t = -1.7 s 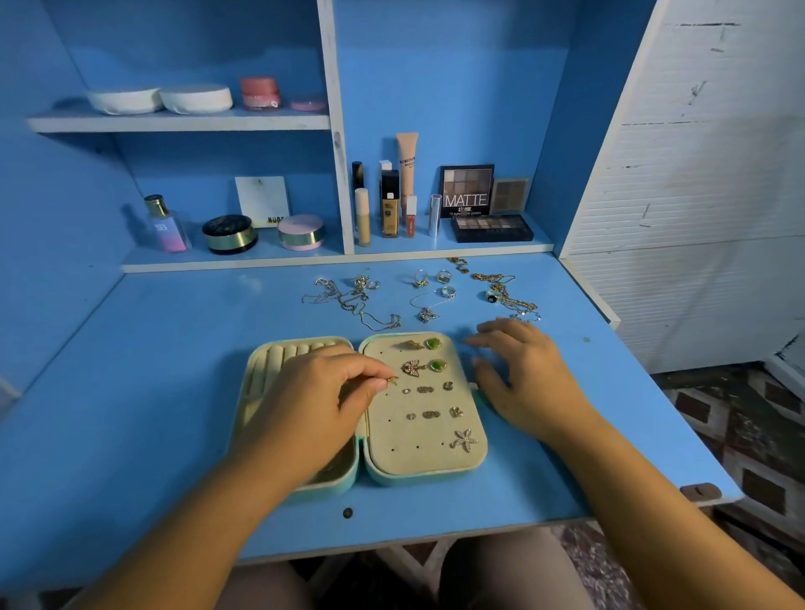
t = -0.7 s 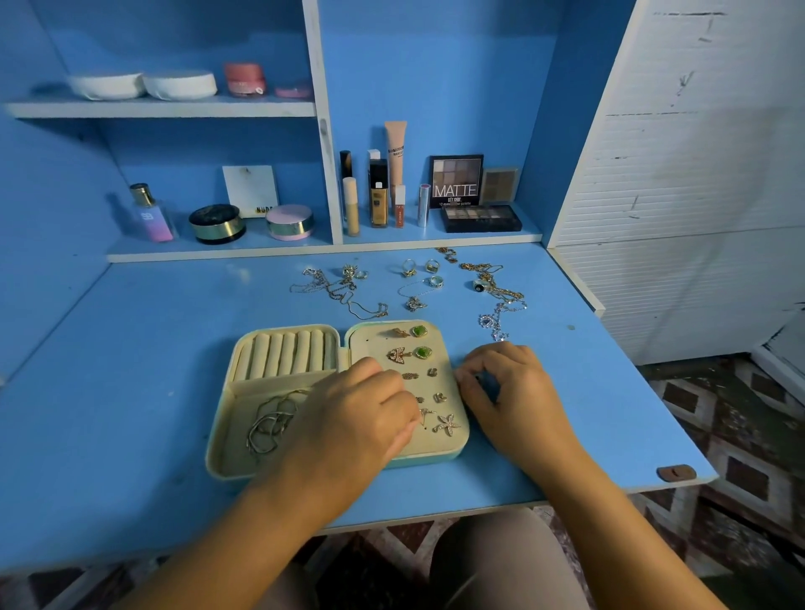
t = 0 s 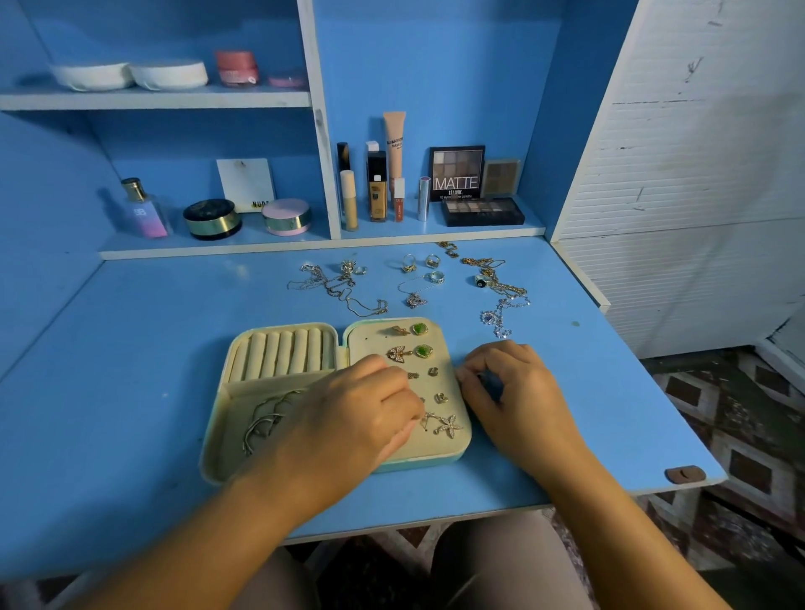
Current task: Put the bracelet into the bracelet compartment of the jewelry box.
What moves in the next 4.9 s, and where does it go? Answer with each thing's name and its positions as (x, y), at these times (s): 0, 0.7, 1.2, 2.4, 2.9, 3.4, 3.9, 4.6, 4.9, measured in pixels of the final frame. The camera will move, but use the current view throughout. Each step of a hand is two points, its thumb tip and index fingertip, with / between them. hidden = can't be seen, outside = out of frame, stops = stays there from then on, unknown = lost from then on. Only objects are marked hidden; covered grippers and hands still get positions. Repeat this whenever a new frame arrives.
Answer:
left hand: (412, 415)/(411, 420) (412, 425)/(415, 426) (436, 463)/(429, 421) (424, 452)/(419, 415) stops
right hand: (461, 373)/(463, 377) (460, 373)/(464, 378) (460, 370)/(460, 376) (410, 255)/(405, 259) (417, 252)/(420, 261) (394, 259)/(393, 253) (367, 270)/(356, 265) (361, 264)/(366, 265) (384, 268)/(398, 267)

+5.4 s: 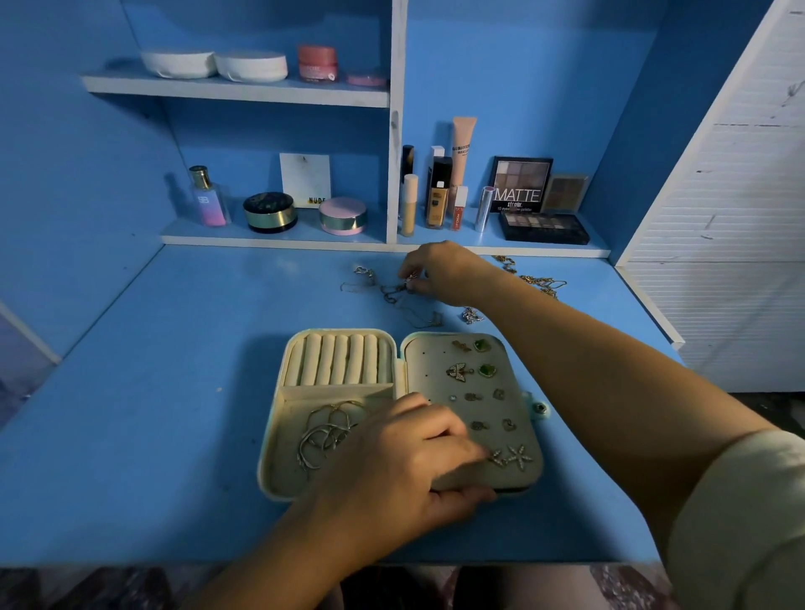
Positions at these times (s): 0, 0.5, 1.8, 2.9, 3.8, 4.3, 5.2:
silver flower earring: (496, 458) (496, 456) (493, 457) (492, 454) (485, 447) (480, 447) (471, 411)
ornate silver ring: (469, 316) (469, 316) (490, 267) (475, 303) stops
left hand: (492, 487)/(485, 444) (491, 488)/(487, 445) (491, 490)/(486, 448) (490, 491)/(485, 447) (492, 490)/(484, 442) (491, 489)/(484, 441) (475, 453)/(464, 413)
right hand: (409, 281)/(401, 272) (490, 256)/(480, 253) (492, 245)/(490, 256) (489, 295)/(492, 296) (560, 382)/(563, 383) (563, 381)/(570, 387) (545, 402)/(554, 418)

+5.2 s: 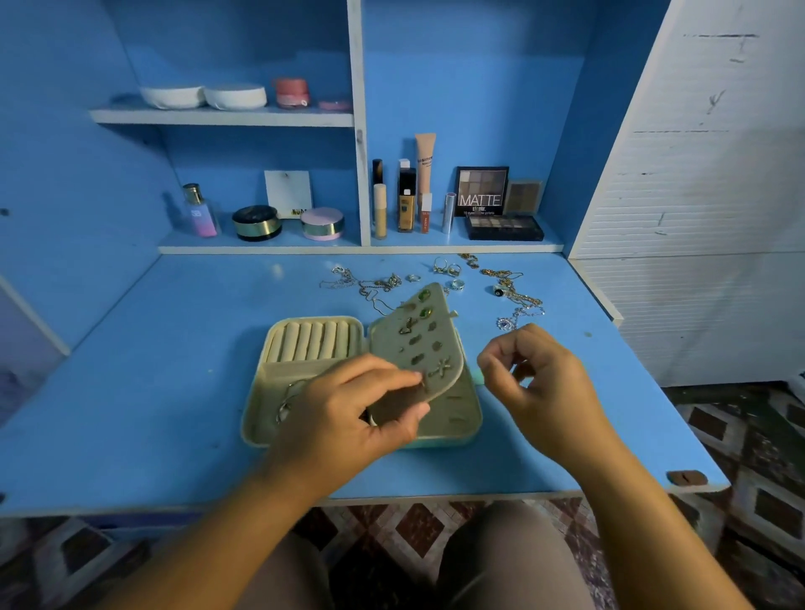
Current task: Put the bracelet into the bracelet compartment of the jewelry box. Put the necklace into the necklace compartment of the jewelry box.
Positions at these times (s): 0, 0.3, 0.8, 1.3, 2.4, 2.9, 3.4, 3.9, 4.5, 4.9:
mint green jewelry box: (362, 377) (365, 379) (361, 379) (360, 380) (361, 380) (368, 382) (369, 382) (355, 382) (358, 382) (378, 386)
silver flower earring: (426, 376) hidden hidden hidden hidden (440, 414) (440, 414) hidden hidden hidden
left hand: (419, 398)/(412, 369) (379, 392)/(379, 369) (359, 390)/(354, 369) (355, 396)/(357, 370) (389, 402)/(387, 370) (348, 383)/(317, 327) (345, 382)/(322, 330) (232, 374)/(222, 339) (238, 381)/(227, 351) (246, 365)/(245, 335)
right hand: (482, 361)/(486, 370) (420, 371)/(423, 382) (367, 368)/(367, 370) (365, 371)/(367, 370) (405, 362)/(404, 356) (458, 395)/(462, 374) (455, 392)/(461, 372) (327, 373)/(338, 316) (278, 421)/(299, 376) (463, 403)/(477, 419)

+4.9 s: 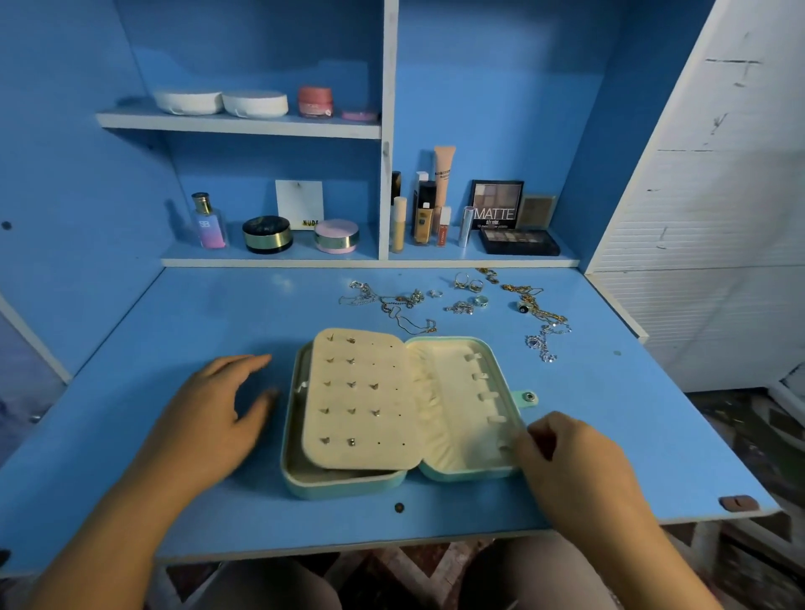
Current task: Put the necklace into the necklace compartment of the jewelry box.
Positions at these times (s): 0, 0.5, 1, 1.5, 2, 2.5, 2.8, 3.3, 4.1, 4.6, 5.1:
mint green jewelry box: (410, 409) (409, 399) (389, 413) (367, 397) (372, 417) (380, 417) stops
thin silver chain necklace: (409, 317) (409, 317) (409, 317) (409, 317) (409, 317) (409, 317) (409, 317) (408, 318) (362, 279) (363, 284) (350, 278)
left hand: (274, 390)/(269, 357) (355, 342)/(358, 315) (347, 361)/(339, 320) (289, 348)/(258, 303) (279, 368)/(268, 331) (293, 348)/(256, 311) (257, 356)/(244, 324) (256, 361)/(249, 333) (379, 301)/(387, 293) (346, 279)/(352, 293) (344, 267)/(352, 274)
right hand: (510, 430)/(525, 447) (528, 352)/(521, 340) (467, 351)/(492, 300) (402, 308)/(396, 266) (391, 360)/(380, 346) (427, 324)/(425, 316) (435, 321)/(433, 322) (441, 319)/(442, 317) (377, 282)/(371, 286) (393, 283)/(372, 282) (377, 291)/(380, 318)

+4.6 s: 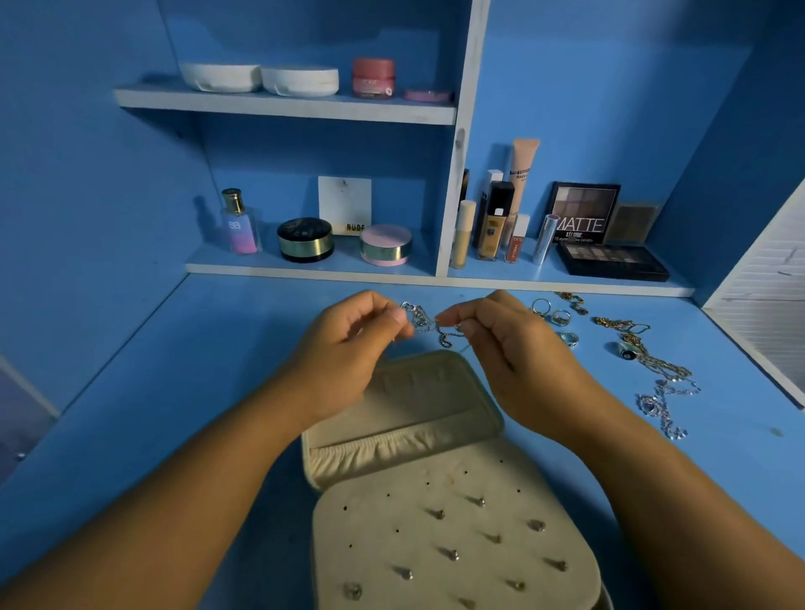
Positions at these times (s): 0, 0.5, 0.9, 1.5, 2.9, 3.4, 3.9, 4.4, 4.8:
mint green jewelry box: (438, 485) (438, 485) (438, 485) (438, 485) (424, 460) stops
thin silver chain necklace: (435, 328) (426, 325) (430, 319) (430, 323) (452, 354) stops
left hand: (403, 309)/(410, 328) (403, 295)/(413, 305) (422, 319)/(429, 319) (396, 306)/(402, 315) (367, 298)/(379, 283) (374, 306)/(372, 286) stops
right hand: (466, 317)/(436, 314) (453, 336)/(452, 372) (456, 311)/(433, 324) (457, 316)/(448, 324) (461, 317)/(450, 305) (478, 301)/(472, 293) (482, 302)/(481, 300) (480, 370)/(477, 365) (492, 367)/(474, 352)

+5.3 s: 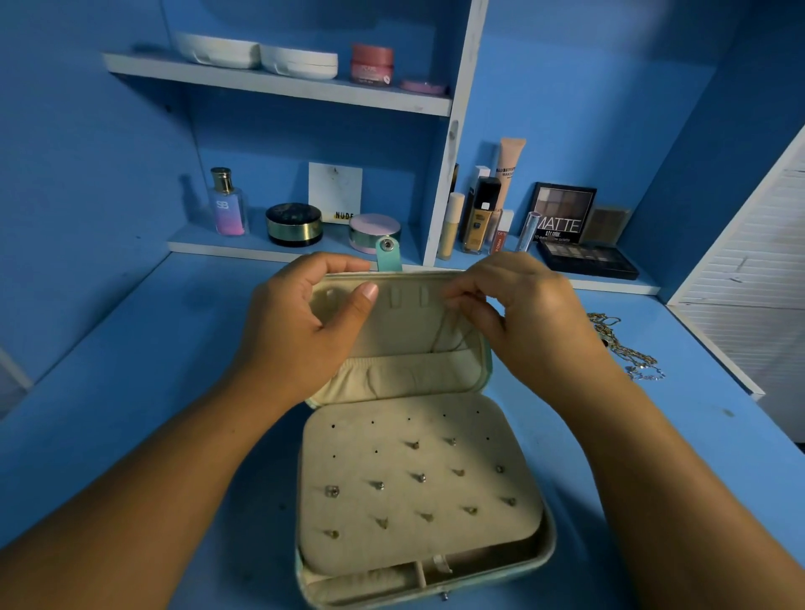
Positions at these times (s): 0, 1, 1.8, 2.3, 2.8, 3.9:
right hand: (459, 293)/(450, 291) (469, 300)/(472, 302) (474, 352)/(469, 324) (460, 382)/(467, 352) (441, 318)/(446, 316) (460, 364)/(464, 357)

